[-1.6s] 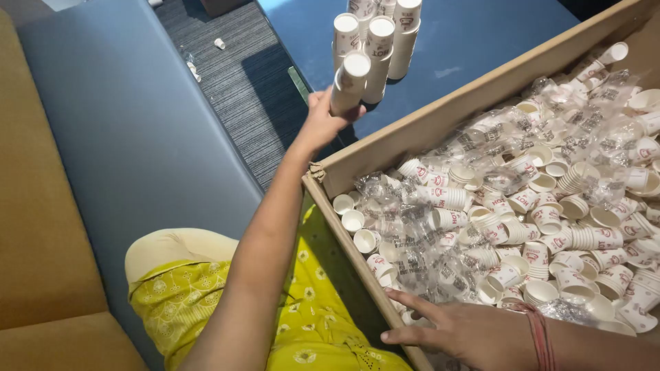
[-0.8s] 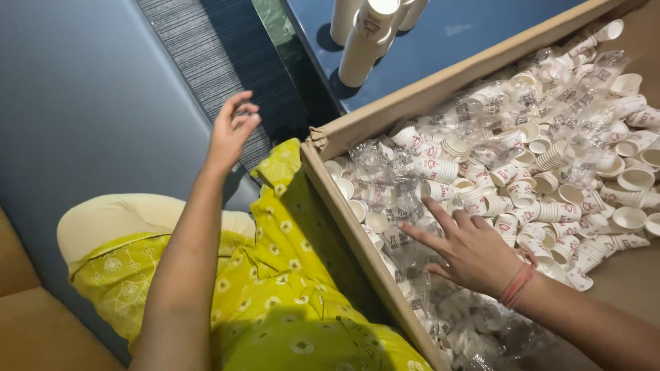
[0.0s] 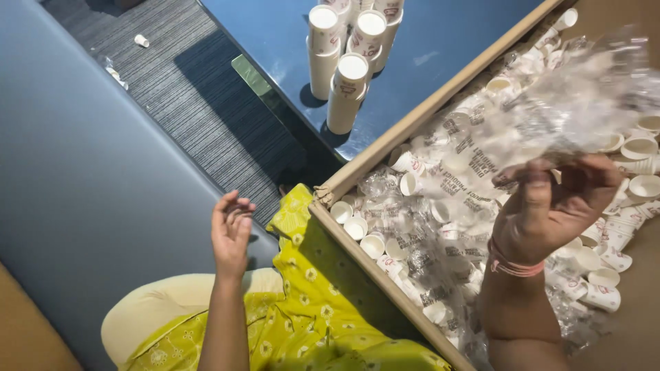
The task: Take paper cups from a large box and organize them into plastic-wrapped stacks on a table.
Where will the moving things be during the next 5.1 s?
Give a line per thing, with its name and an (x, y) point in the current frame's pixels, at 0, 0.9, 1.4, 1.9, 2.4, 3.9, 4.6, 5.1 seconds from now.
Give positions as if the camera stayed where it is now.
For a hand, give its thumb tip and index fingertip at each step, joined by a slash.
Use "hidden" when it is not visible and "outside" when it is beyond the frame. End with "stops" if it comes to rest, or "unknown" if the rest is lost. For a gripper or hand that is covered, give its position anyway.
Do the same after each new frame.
stack of white paper cups: (346, 95) (346, 95) (346, 95) (346, 95) (346, 95) (312, 99) (290, 109) (295, 120)
clear printed plastic sleeve: (562, 108) (483, 119) (447, 182) (429, 171) (389, 85) (303, 92) (285, 105) (295, 120)
left hand: (249, 216)/(232, 191) (403, 127)/(393, 106) (359, 129)/(370, 131) (332, 118)/(339, 124) (305, 70)/(316, 90) (334, 112)/(327, 96) (307, 120)/(329, 115) (294, 120)/(326, 121)
right hand: (523, 168)/(563, 156) (472, 150)/(506, 144) (437, 163)/(441, 118) (376, 110)/(377, 103) (359, 65)/(363, 57) (344, 129)/(343, 104) (318, 122)/(324, 104) (331, 118)/(320, 107)

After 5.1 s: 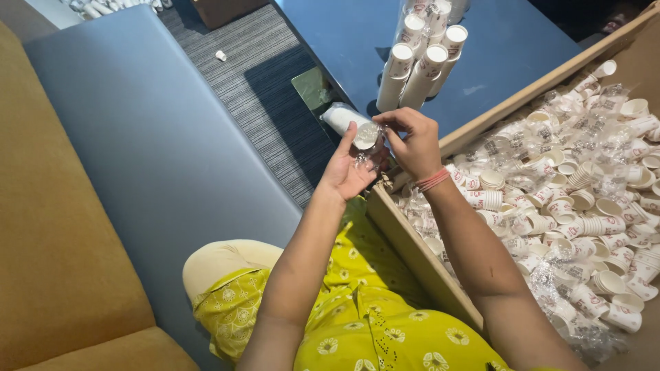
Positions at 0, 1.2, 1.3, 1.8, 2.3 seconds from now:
stack of white paper cups: (352, 127) (346, 149) (345, 155) (354, 180) (368, 153)
clear printed plastic sleeve: (352, 127) (346, 151) (345, 157) (353, 180) (372, 152)
left hand: (349, 127)/(376, 131) (364, 154)/(349, 127) (362, 150)/(350, 136) (325, 132)/(335, 122) (345, 134)/(365, 138)
right hand: (387, 127)/(379, 116) (360, 155)/(355, 145) (356, 162)/(350, 144) (367, 165)/(337, 145) (359, 166)/(357, 128)

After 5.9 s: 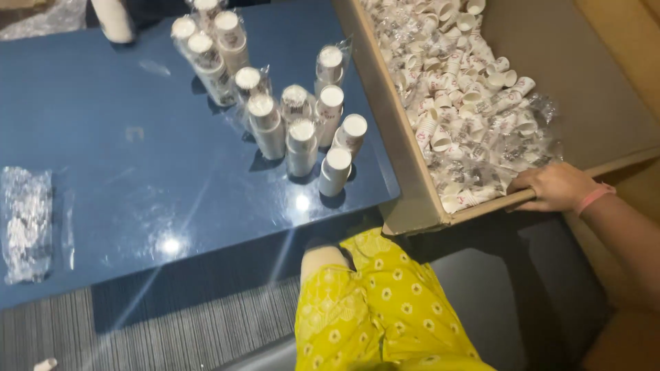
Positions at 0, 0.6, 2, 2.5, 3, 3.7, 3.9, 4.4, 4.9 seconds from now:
large cardboard box of cups: (495, 93) (563, 141) (504, 132) hidden hidden (586, 136) (594, 138) stops
right hand: (521, 209)/(510, 186) (535, 237)/(538, 205) (574, 234)/(568, 205) unknown

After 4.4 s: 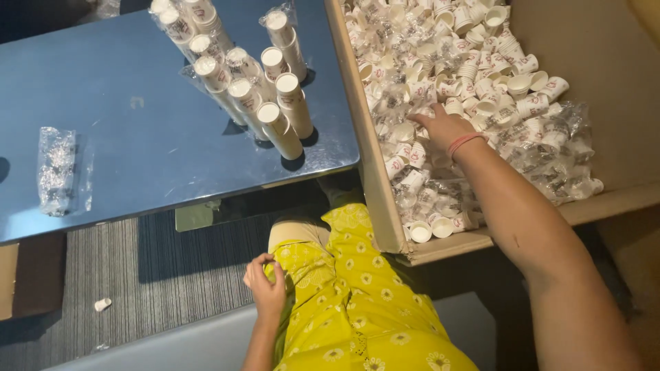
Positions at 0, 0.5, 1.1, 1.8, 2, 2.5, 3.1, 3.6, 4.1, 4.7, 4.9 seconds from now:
clear printed plastic sleeve: hidden (401, 110) (413, 107) (425, 87) (429, 92) (437, 107) (451, 140) (472, 132) (464, 67) (417, 62) (390, 72)
left hand: (278, 264)/(272, 257) (314, 222)/(313, 212) (415, 126)/(402, 105) (434, 115)/(415, 126) (440, 120)/(415, 130) (417, 99)/(409, 93) (419, 108)/(414, 109) (424, 104)/(425, 99) (427, 108)/(436, 111) (409, 100)/(420, 104) (399, 102)/(411, 94)
right hand: (429, 142)/(407, 119) (411, 134)/(401, 131) (426, 105)/(430, 101) (441, 79)/(451, 42) (448, 80)/(442, 66) (453, 100)/(454, 94) (444, 96)/(438, 98) (444, 94)/(433, 90) (460, 90)/(425, 94) (433, 82)/(423, 76) (431, 84)/(425, 73)

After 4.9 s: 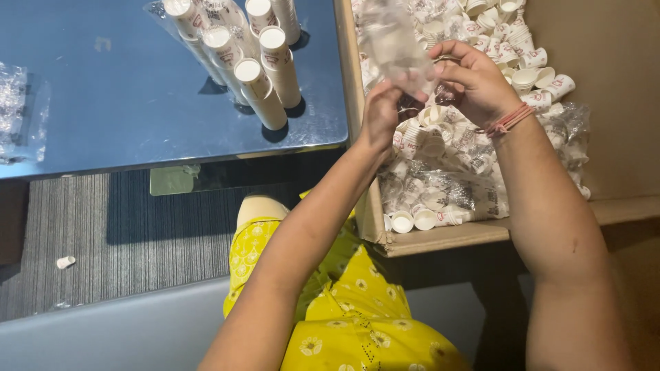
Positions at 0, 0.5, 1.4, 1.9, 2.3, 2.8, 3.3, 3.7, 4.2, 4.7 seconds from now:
stack of white paper cups: (261, 95) (261, 95) (261, 95) (261, 95) (261, 95) (261, 95) (261, 95) (261, 95) (252, 110) (211, 139)
clear printed plastic sleeve: (397, 49) (459, 46) (334, 148) (263, 105) (291, 107) (272, 68) (305, 74) (298, 94) (272, 94) (231, 124)
left hand: (402, 84)/(416, 78) (403, 76)/(416, 83) (265, 102)/(283, 103) (238, 89)/(245, 90) (258, 93)/(267, 100) (268, 102)/(275, 110) (274, 108)/(279, 111) (276, 126)/(269, 114) (287, 122)/(268, 103) (266, 130)/(279, 119)
right hand: (438, 69)/(433, 56) (428, 88)/(416, 69) (308, 85)/(312, 76) (284, 87)/(286, 87) (289, 99)/(289, 92) (294, 98)/(296, 94) (310, 112)/(313, 110) (313, 122)/(320, 108) (306, 133)/(305, 119) (270, 133)/(261, 114)

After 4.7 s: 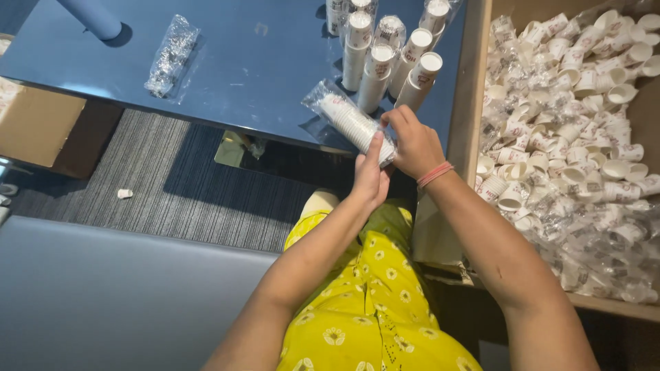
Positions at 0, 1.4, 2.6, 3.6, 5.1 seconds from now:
stack of white paper cups: (357, 128) (410, 129) (423, 124) (319, 113) (341, 84)
clear printed plastic sleeve: (351, 123) (388, 145) (403, 150) (308, 115) (340, 82)
left hand: (377, 136)/(386, 131) (352, 147)/(350, 142) (413, 171)/(406, 136) (343, 131)/(325, 116) (347, 121)/(322, 96)
right hand: (384, 140)/(385, 121) (409, 126)/(415, 124) (415, 157)/(412, 139) (390, 170)/(382, 148) (507, 149)/(507, 133)

